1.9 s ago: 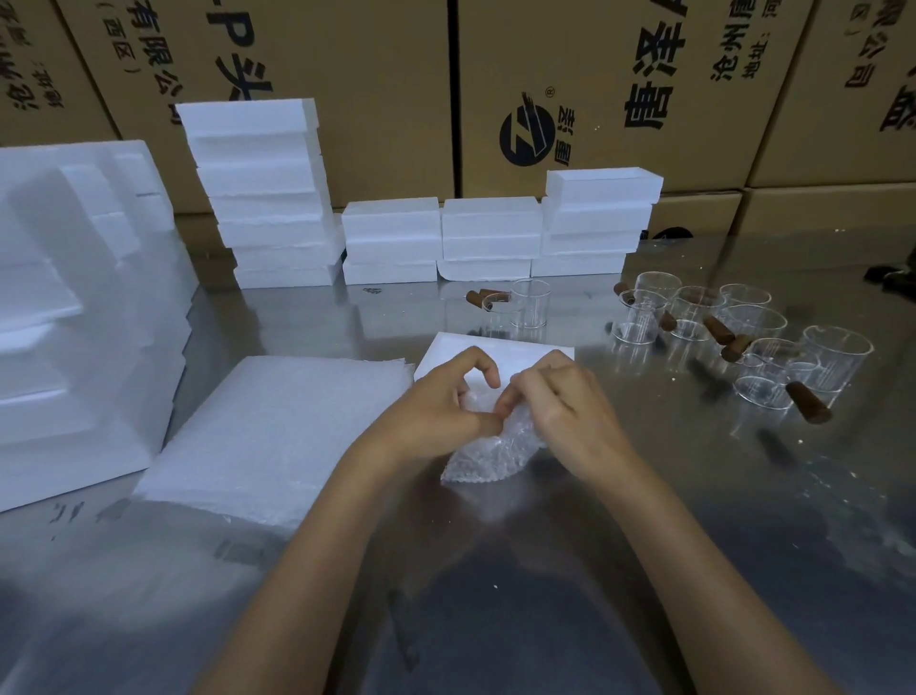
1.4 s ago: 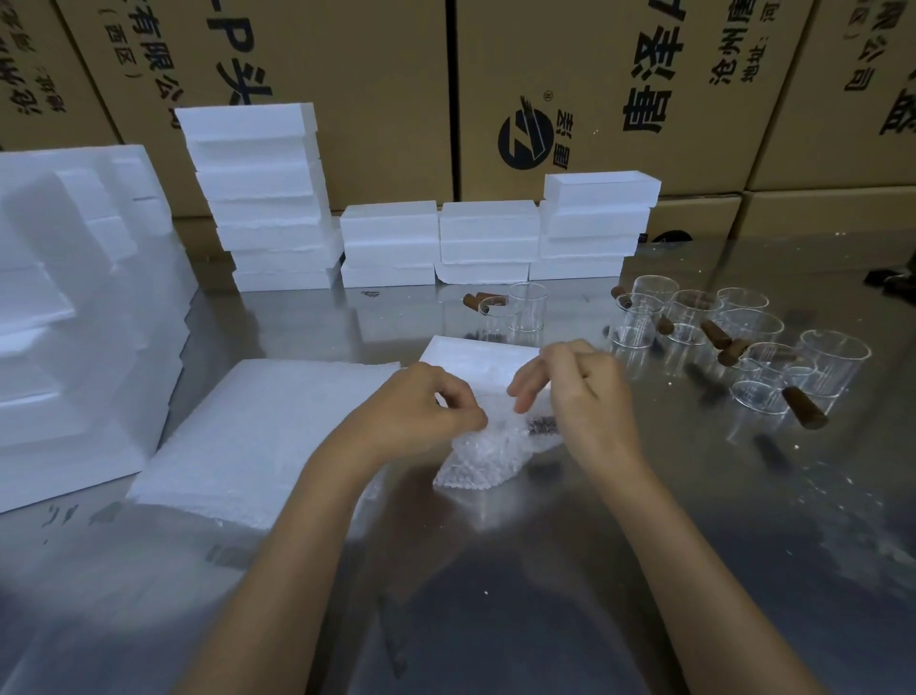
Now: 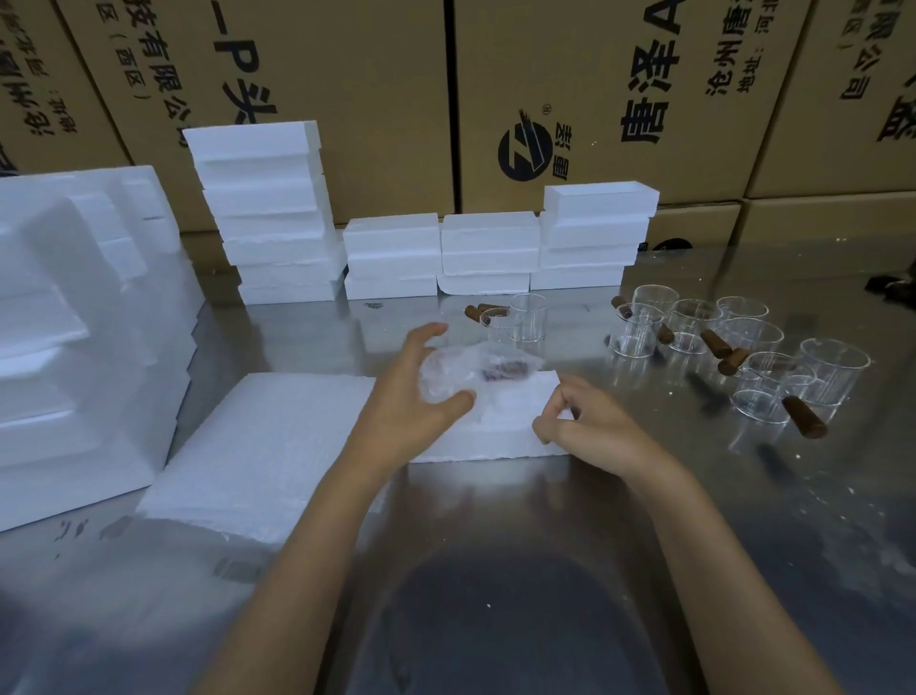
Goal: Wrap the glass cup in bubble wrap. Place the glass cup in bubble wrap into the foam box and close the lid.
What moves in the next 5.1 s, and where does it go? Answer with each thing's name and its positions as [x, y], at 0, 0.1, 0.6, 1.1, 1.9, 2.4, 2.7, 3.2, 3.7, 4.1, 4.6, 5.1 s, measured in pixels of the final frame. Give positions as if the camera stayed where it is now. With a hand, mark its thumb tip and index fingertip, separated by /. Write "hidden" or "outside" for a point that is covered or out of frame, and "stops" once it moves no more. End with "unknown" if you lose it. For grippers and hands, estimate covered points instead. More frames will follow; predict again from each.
white foam box base: [490, 424] [491, 425] [511, 422] [511, 422] [511, 422] [511, 422] [511, 422] [511, 422] [511, 422] [490, 396] [357, 341] [282, 341]
white foam box lid: [490, 232] [490, 232] [490, 232] [490, 232] [501, 226] [508, 280] [514, 367] [511, 379] [513, 380] [476, 351] [343, 307] [278, 308]
left hand: [471, 393]/[450, 331] [473, 401]/[464, 351] [475, 399]/[465, 349] [465, 269]/[457, 252] [476, 246]/[471, 213] [462, 316]/[463, 262] [469, 394]/[476, 333] [475, 420]/[478, 370] [525, 439]/[525, 357] [469, 388]/[483, 326] [341, 342]/[340, 288] [343, 279]/[335, 249]
right hand: [534, 428]/[547, 431] [540, 425]/[553, 430] [551, 392]/[550, 399] [610, 353]/[600, 349] [610, 355]/[588, 359] [606, 362]/[585, 367] [615, 361]/[591, 369] [570, 355]/[571, 357] [565, 356]/[572, 355] [578, 355]/[573, 362] [583, 363]/[575, 373] [578, 365]/[567, 371]

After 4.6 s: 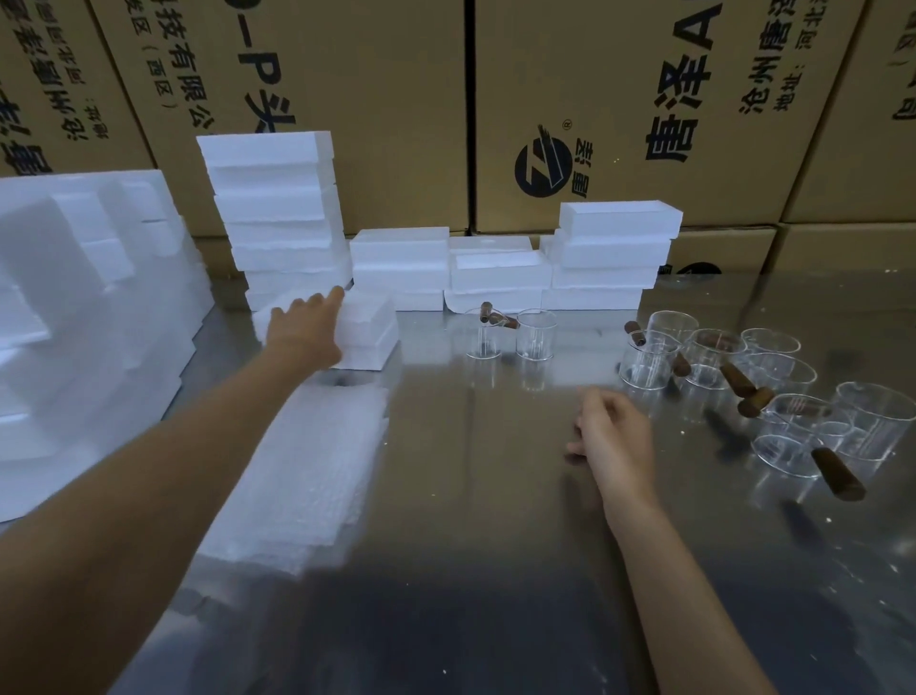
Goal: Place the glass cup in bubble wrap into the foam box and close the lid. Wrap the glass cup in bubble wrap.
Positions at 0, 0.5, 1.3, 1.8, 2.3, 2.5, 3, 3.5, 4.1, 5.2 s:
white foam box base: [353, 354] [278, 350] stops
white foam box lid: [341, 318] [276, 316] stops
white foam box base: [499, 271] [499, 271] [512, 263] [495, 291] [487, 419] stops
glass cup with wooden handle: [534, 334] [534, 334] [534, 334] [534, 334] [534, 334] [534, 334] [540, 347] [544, 354] [533, 293] [485, 373]
bubble wrap sheet: [293, 466] [293, 466] [293, 466] [293, 466] [293, 466] [293, 466] [293, 466] [245, 462] [263, 449] [429, 360]
left hand: [333, 355]/[338, 299] [342, 289]/[336, 259] [471, 272]/[470, 264] [441, 306]/[448, 299] [422, 422]/[440, 390] [359, 403]/[364, 397] [342, 405]/[348, 406] [368, 429]/[341, 431] [338, 373]/[337, 383] [478, 412]/[490, 416]
right hand: [583, 394]/[574, 404] [577, 396]/[565, 401] [587, 399]/[572, 404] [590, 398]/[570, 402] [594, 390]/[594, 385] [568, 344]/[571, 311] [531, 329]/[538, 334] [587, 343]/[577, 355] [555, 315]/[550, 324] [503, 414]/[476, 412]

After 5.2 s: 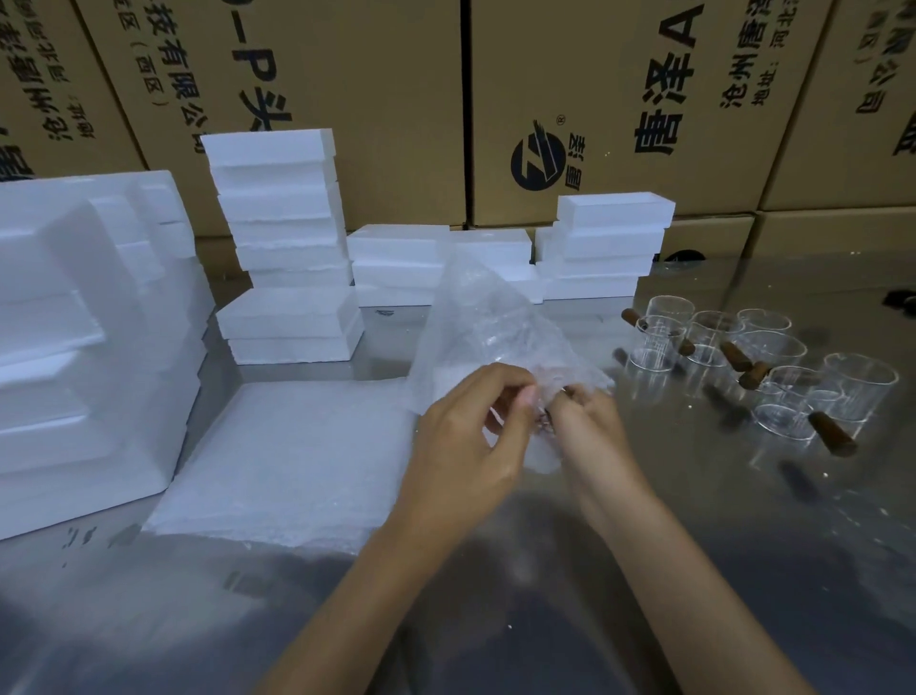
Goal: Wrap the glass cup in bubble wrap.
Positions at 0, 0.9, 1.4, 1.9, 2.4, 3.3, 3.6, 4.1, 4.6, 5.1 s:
white foam box base: [580, 375] [580, 375] [580, 375] [580, 375] [580, 375] [580, 375] [580, 375] [580, 375] [531, 405] [526, 406]
glass cup with wooden handle: [518, 358] [504, 377] [424, 364] [504, 392] [504, 449] [502, 451] [506, 454] [512, 451] [484, 392] [497, 364]
bubble wrap sheet: [494, 344] [526, 400] [467, 341] [538, 363] [518, 412] [503, 446] [506, 455] [516, 451] [493, 390] [506, 359]
left hand: [527, 392]/[538, 395] [474, 354]/[464, 332] [416, 349]/[425, 331] [492, 411]/[481, 359] [502, 443]/[499, 404] [484, 418]/[487, 447] [492, 426]/[487, 449] [510, 441]/[501, 457] [501, 414]/[475, 375] [493, 369]/[499, 328]
right hand: [535, 395]/[513, 394] [497, 380]/[516, 362] [609, 359]/[593, 349] [551, 363]/[544, 368] [540, 397]/[559, 418] [522, 411]/[512, 425] [528, 418]/[500, 435] [563, 380]/[523, 407] [588, 386]/[553, 399] [555, 398]/[558, 404]

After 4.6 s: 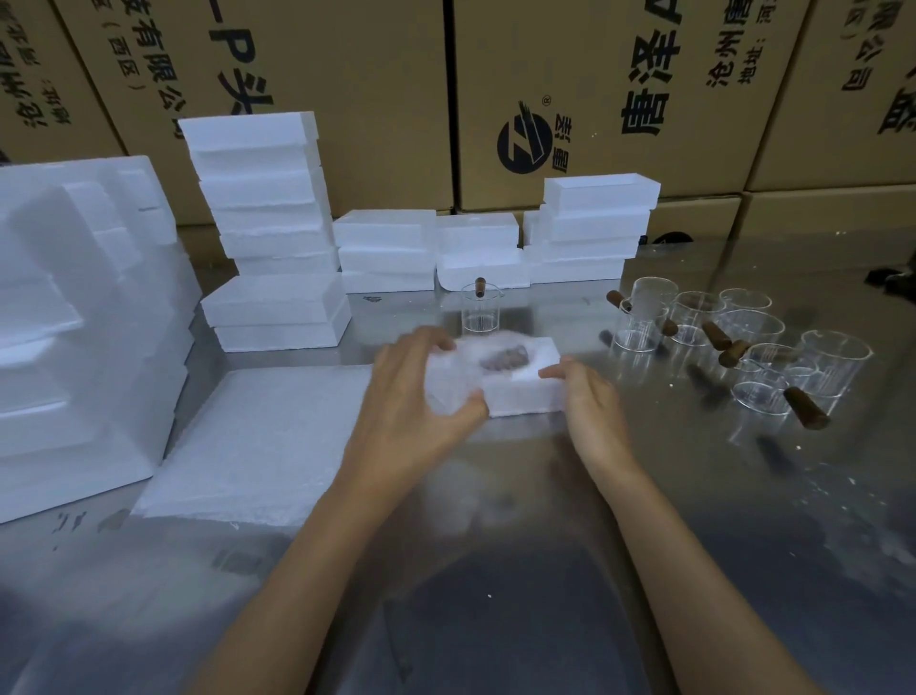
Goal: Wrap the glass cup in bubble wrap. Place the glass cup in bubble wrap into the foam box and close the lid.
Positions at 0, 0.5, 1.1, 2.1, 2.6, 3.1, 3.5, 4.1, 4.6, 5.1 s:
white foam box base: [512, 385] [508, 387] [489, 394] [489, 394] [489, 394] [489, 394] [489, 394] [496, 402] [486, 390] [506, 363]
glass cup with wooden handle: [465, 373] [481, 346] [467, 356] [467, 356] hidden hidden hidden hidden hidden hidden
bubble wrap sheet: [472, 370] [489, 342] [474, 355] [474, 355] hidden hidden hidden hidden hidden hidden
white foam box lid: [384, 229] [384, 229] [384, 229] [414, 193] [473, 326] [485, 341] [500, 347] [496, 350] [486, 336] [486, 312]
left hand: [481, 393]/[455, 355] [476, 352]/[482, 311] [450, 278]/[452, 258] [454, 218]/[439, 184] [553, 343]/[554, 306] [589, 310]/[566, 286] [510, 322]/[491, 299] [517, 327]/[477, 291] [493, 312]/[428, 273] [484, 369]/[501, 290]
right hand: [569, 365]/[536, 379] [538, 379]/[541, 384] [586, 341]/[569, 355] [595, 343]/[565, 349] [636, 348]/[611, 338] [643, 335]/[620, 329] [615, 337]/[596, 335] [560, 336]/[550, 377] [545, 332]/[540, 349] [565, 306]/[530, 320]

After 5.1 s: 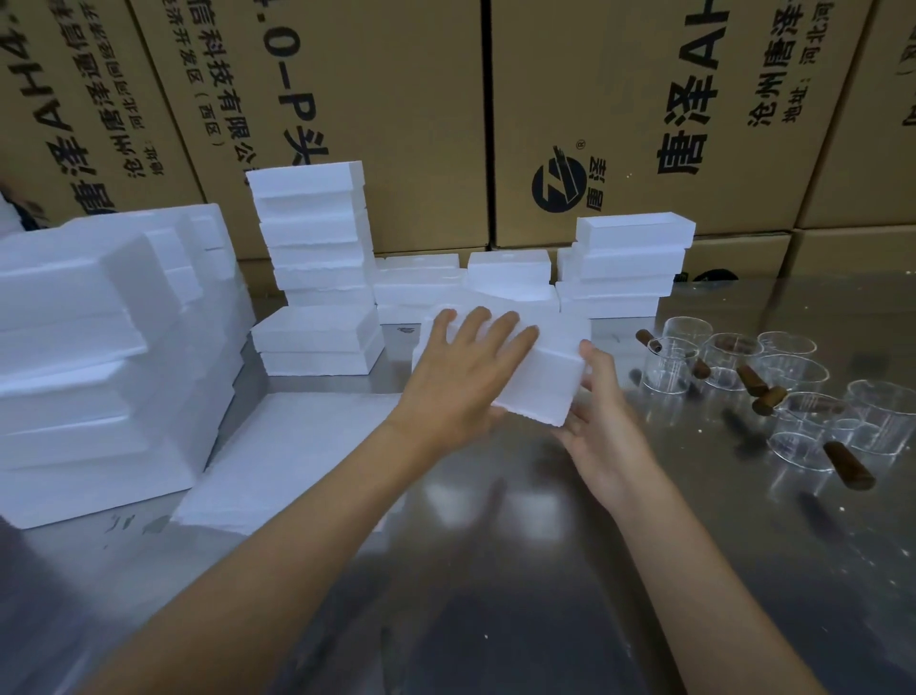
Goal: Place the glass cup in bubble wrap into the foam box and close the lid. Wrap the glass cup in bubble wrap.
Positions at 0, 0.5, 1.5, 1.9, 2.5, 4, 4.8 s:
white foam box base: [522, 400] [339, 291] [309, 311] stops
white foam box lid: [504, 348] [321, 259] [307, 277] stops
white foam box base: [511, 294] [511, 294] [522, 300] [525, 304] [519, 315] [510, 390] [510, 390]
glass cup with wooden handle: [515, 331] [515, 331] [515, 331] [515, 331] [515, 331] [465, 383] [507, 378]
bubble wrap sheet: [286, 454] [286, 454] [286, 454] [286, 454] [286, 454] [286, 454] [313, 466]
left hand: [500, 404]/[518, 328] [322, 312]/[324, 254] [471, 301]/[489, 280] [496, 306]/[505, 302] [486, 316]/[499, 313] [473, 423]/[487, 332] [375, 418]/[359, 434]
right hand: [580, 346]/[548, 358] [575, 367]/[566, 379] [602, 375]/[592, 370] [600, 384]/[589, 380] [605, 387]/[582, 379] [502, 400]/[491, 396] [538, 414]/[533, 418]

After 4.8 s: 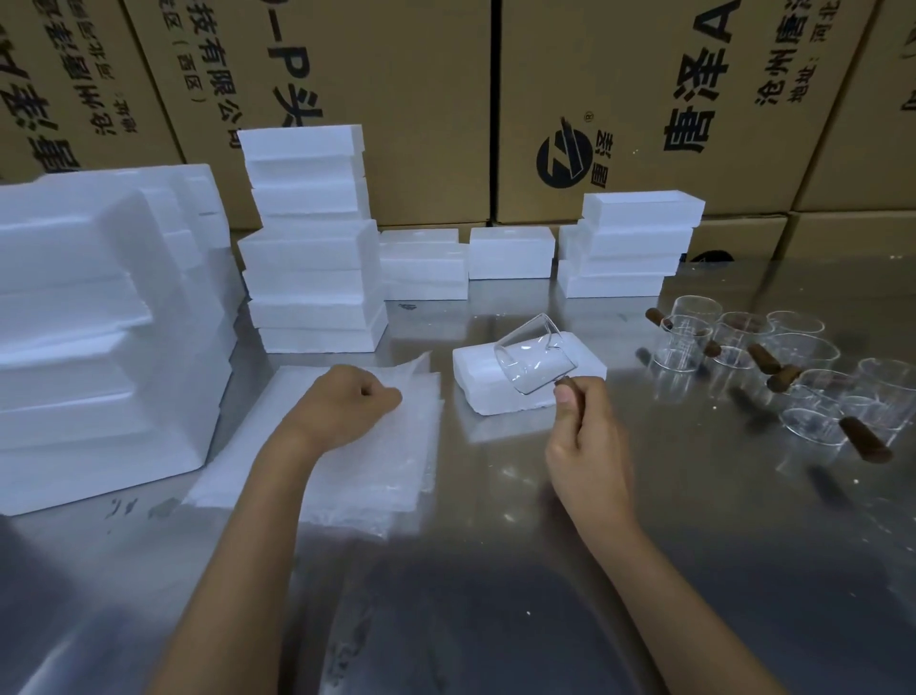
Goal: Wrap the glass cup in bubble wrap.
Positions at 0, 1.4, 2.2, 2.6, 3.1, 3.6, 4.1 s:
glass cup with wooden handle: [535, 354] [513, 372] [514, 382] [447, 362] [540, 400] [529, 436] [533, 442]
bubble wrap sheet: [336, 444] [493, 381] [551, 411] [480, 332] [572, 375] [538, 405] [540, 430]
left hand: [392, 396]/[377, 412] [437, 311]/[412, 297] [540, 374]/[531, 354] [437, 305]/[460, 299] [549, 419]/[535, 395] [533, 425]/[529, 390] [526, 405]/[529, 437]
right hand: [566, 390]/[560, 395] [553, 395]/[529, 384] [518, 438]/[546, 439] [553, 421]/[539, 395] [586, 388]/[575, 384] [560, 412]/[556, 402] [567, 413]/[548, 426]

